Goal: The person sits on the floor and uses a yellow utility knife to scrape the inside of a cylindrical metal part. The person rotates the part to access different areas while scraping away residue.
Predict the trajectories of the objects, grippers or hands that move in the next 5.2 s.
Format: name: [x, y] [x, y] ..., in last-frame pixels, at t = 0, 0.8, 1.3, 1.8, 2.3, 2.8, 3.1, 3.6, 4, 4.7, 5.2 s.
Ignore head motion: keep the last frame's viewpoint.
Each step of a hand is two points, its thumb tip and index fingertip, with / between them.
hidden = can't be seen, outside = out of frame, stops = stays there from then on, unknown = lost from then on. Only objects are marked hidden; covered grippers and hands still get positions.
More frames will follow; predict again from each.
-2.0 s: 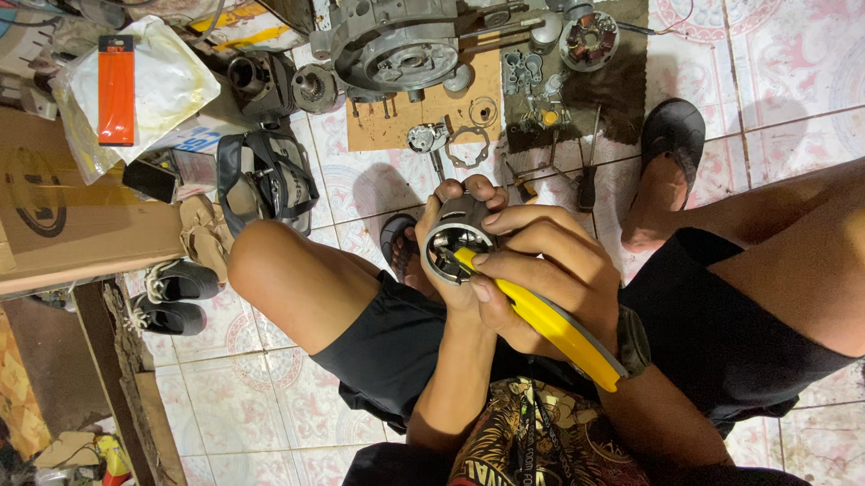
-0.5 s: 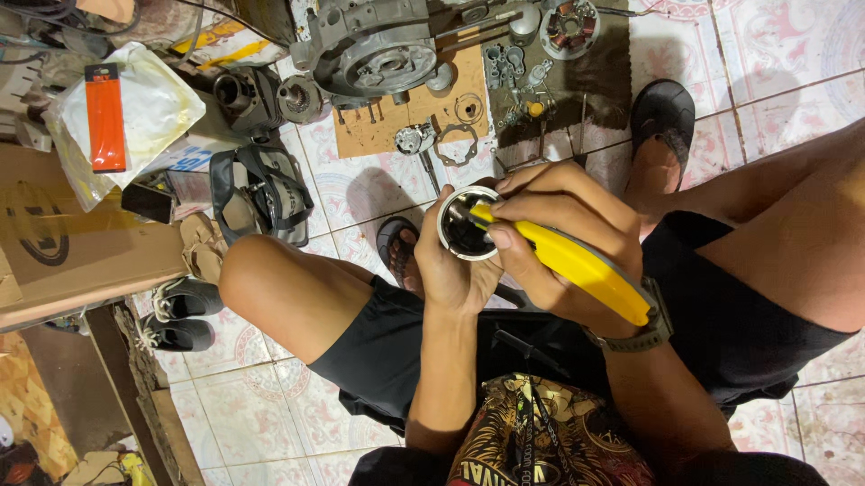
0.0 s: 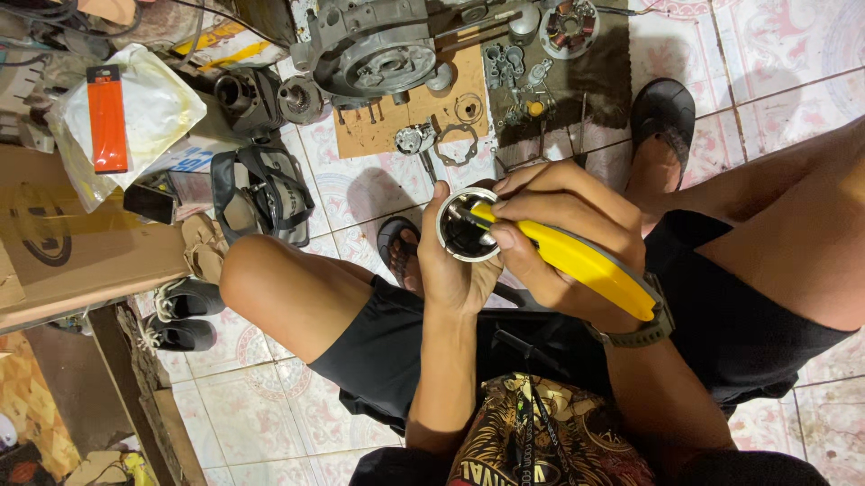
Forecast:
yellow utility knife: [570, 257] [554, 259] [554, 263] [553, 263] [555, 261] [562, 259] [560, 265] [562, 268] [568, 265] [573, 268] [565, 268]
right hand: [501, 223]/[495, 211] [492, 219]/[488, 204] [490, 224]/[487, 207] [491, 227]/[487, 207] [494, 221]/[490, 206] [497, 223]/[492, 210] [491, 233]/[485, 217] [493, 238]/[487, 220] [496, 234]/[491, 217] [503, 238]/[496, 217] [493, 239]/[491, 221]

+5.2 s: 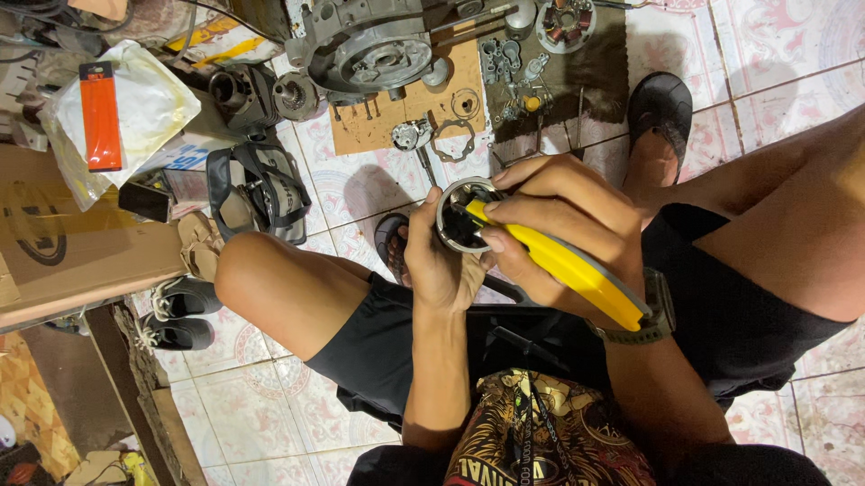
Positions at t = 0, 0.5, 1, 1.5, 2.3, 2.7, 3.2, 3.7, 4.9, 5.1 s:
cylindrical metal piston: [470, 215] [472, 214] [471, 212] [468, 215] [467, 218] [476, 218] [464, 226] stops
yellow utility knife: [562, 261] [564, 263] [561, 265] [564, 263] [565, 265] [579, 239] [571, 205] [583, 214] [550, 299] [545, 305]
left hand: [435, 192]/[476, 203] [434, 192]/[477, 203] [433, 192]/[474, 201] [430, 194]/[472, 209] [429, 198]/[471, 199] [428, 204]/[468, 181] [455, 255]/[444, 189] [455, 265]/[446, 195] [422, 196]/[471, 179] [426, 195]/[476, 180]
right hand: [489, 231]/[487, 213] [492, 234]/[490, 216] [492, 235]/[488, 216] [493, 234]/[492, 210] [498, 225]/[496, 202] [515, 217]/[511, 192] [526, 214]/[532, 172] [543, 235]/[540, 199] [473, 260]/[477, 244] [468, 260]/[471, 247]

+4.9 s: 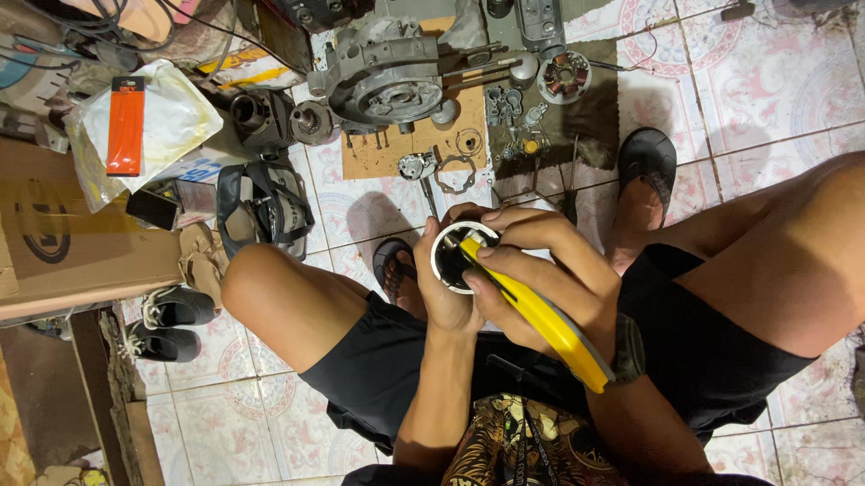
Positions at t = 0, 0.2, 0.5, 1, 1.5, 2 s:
left hand: [426, 221]/[471, 208] [429, 220]/[476, 210] [434, 221]/[474, 210] [437, 219]/[475, 217] [429, 214]/[486, 238] [429, 214]/[481, 235]
right hand: [473, 274]/[477, 260] [468, 275]/[471, 261] [466, 274]/[469, 261] [480, 276]/[482, 244] [490, 270]/[496, 235] [488, 270]/[492, 239]

